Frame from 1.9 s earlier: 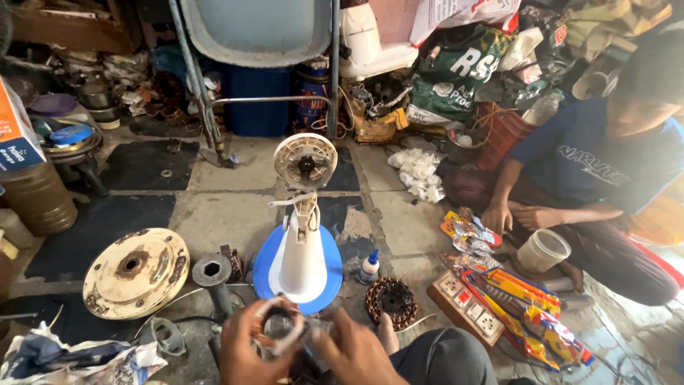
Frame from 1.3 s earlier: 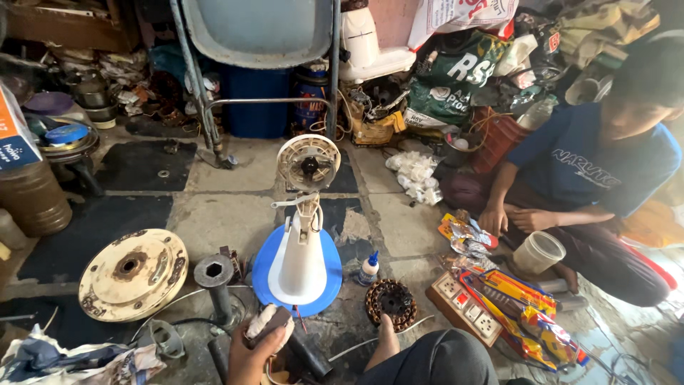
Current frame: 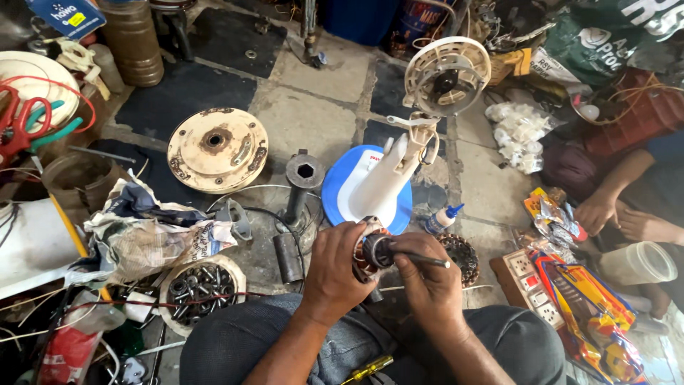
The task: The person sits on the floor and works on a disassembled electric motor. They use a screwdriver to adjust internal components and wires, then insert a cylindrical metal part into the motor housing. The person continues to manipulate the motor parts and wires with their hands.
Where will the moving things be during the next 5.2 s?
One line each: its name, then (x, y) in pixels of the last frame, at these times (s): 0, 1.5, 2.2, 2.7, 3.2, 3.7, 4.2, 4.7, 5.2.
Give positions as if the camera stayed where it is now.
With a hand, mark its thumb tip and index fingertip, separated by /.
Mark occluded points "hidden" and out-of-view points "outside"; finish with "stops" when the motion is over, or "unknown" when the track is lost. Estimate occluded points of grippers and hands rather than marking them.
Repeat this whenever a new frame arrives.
right hand: (396, 256)/(393, 247) (392, 260)/(392, 250) (385, 255)/(386, 247) (397, 241)/(399, 231) (396, 245)/(400, 236) (400, 245)/(399, 237) (400, 242)/(402, 233) (396, 242)/(405, 236) (395, 240)/(403, 236)

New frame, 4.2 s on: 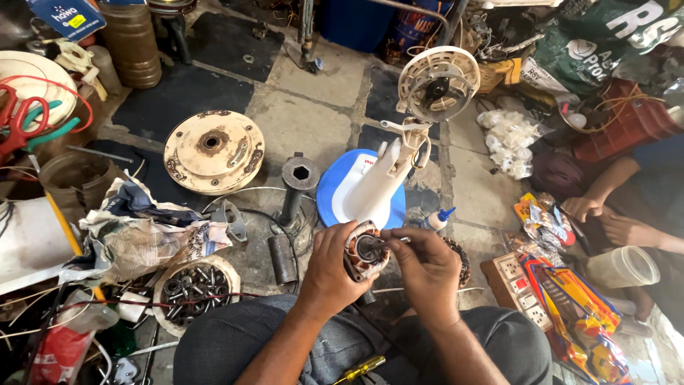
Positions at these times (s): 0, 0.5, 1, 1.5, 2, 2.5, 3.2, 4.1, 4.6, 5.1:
copper-wound motor stator with coloured wires: (364, 251) (365, 252) (364, 251) (364, 252) (359, 252) (345, 245) (308, 238) (309, 239) (278, 261) (336, 264)
cylindrical metal rotor with shaft: (369, 248) (368, 250) (367, 249) (368, 249) (362, 250) (394, 245) (402, 302) (382, 289) (379, 294) (377, 300)
left hand: (375, 276)/(355, 220) (376, 277)/(354, 221) (375, 275)/(355, 221) (373, 275)/(357, 223) (368, 270)/(354, 223) (359, 261)/(334, 219) (276, 224)/(312, 220) (276, 234)/(302, 218) (238, 262)/(255, 219) (310, 274)/(295, 231)
right hand: (393, 244)/(395, 235) (389, 243)/(397, 238) (388, 241)/(395, 237) (379, 250)/(379, 238) (376, 251)/(377, 242) (435, 237)/(432, 228) (425, 264)/(416, 272) (395, 285)/(396, 273) (365, 303)/(362, 292) (381, 305)/(382, 284)

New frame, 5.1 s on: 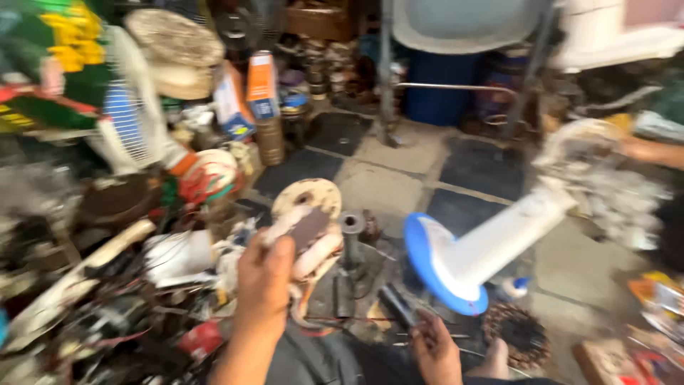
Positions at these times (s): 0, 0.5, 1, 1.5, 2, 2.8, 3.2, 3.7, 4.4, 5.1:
copper-wound motor stator with coloured wires: (307, 240) (228, 280) (248, 303) (254, 293) (255, 281) (290, 249) (292, 225) (302, 213) (286, 215) (278, 214)
thin black metal rod tool: hidden hidden hidden (379, 351) (379, 351) (379, 351) (384, 345) (413, 321) (409, 321) hidden
left hand: (281, 235)/(290, 220) (187, 277)/(226, 252) (209, 290)/(249, 272) (222, 294)/(261, 273) (227, 286)/(251, 253) (251, 235)/(293, 227) (262, 225)/(284, 212) (270, 201)/(294, 197) (245, 227)/(279, 192) (227, 204)/(282, 186)
right hand: (411, 332)/(415, 313) (435, 367)/(436, 351) (377, 362)/(393, 357) outside/(374, 377) outside outside/(378, 378) (385, 366)/(379, 362) (406, 311)/(406, 325) (400, 314)/(401, 327) (378, 332)/(389, 333)

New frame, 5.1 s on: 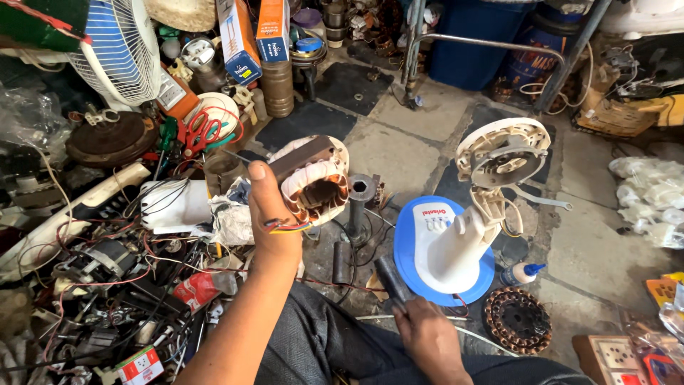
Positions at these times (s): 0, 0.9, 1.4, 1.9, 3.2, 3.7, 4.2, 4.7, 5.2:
copper-wound motor stator with coloured wires: (309, 182) (311, 188) (316, 209) (331, 229) (344, 236) (347, 259) (314, 271) (320, 275) (327, 274)
left hand: (254, 166)/(314, 149) (247, 167)/(313, 169) (260, 207)/(302, 174) (282, 235)/(319, 195) (305, 228)/(319, 225) (304, 241)/(314, 231) (259, 247)/(299, 219) (270, 246)/(311, 222) (278, 230)/(314, 222)
right hand: (396, 311)/(407, 314) (390, 339)/(392, 326) (366, 332)/(376, 275) (334, 307)/(339, 244) (367, 279)/(387, 230) (373, 279)/(357, 263) (356, 319)/(369, 283) (331, 336)/(335, 312) (342, 329)/(342, 303)

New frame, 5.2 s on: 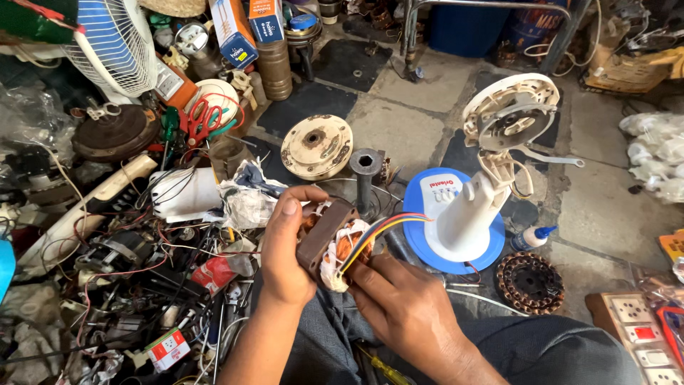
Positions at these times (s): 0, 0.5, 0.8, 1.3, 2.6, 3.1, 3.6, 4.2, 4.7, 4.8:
copper-wound motor stator with coloured wires: (337, 244) (341, 247) (347, 252) (372, 252) (391, 270) (401, 276) (397, 280) (392, 267) (390, 289) (390, 294)
left hand: (285, 202)/(320, 193) (289, 194)/(329, 202) (299, 199)/(340, 214) (339, 210)/(343, 205) (383, 272)/(387, 231) (389, 279)/(393, 246) (386, 283)/(386, 256) (404, 299)/(388, 232) (394, 333)/(395, 251) (393, 339)/(396, 254)
right hand: (355, 296)/(354, 271) (392, 253)/(390, 227) (385, 245)/(369, 238) (385, 253)/(377, 242) (399, 272)/(396, 253) (407, 286)/(404, 266) (402, 291)/(396, 267) (409, 274)/(395, 271) (411, 287)/(403, 244) (399, 286)/(390, 259)

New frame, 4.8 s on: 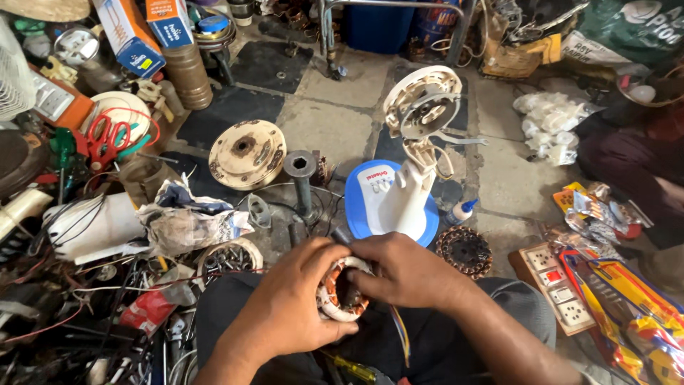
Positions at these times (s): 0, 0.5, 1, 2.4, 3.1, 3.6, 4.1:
copper-wound motor stator with coloured wires: (344, 289) (323, 264) (336, 259) (311, 242) (316, 239) (319, 239) (313, 232)
left hand: (353, 332)/(345, 250) (339, 304)/(315, 224) (368, 285)/(315, 232) (313, 252)/(291, 244) (326, 278)/(301, 237) (304, 250)/(312, 230) (305, 241)/(310, 224)
right hand: (352, 279)/(340, 255) (389, 247)/(370, 244) (368, 306)/(349, 246) (314, 320)/(313, 260) (318, 328)/(325, 265) (340, 309)/(332, 254) (332, 327)/(335, 258)

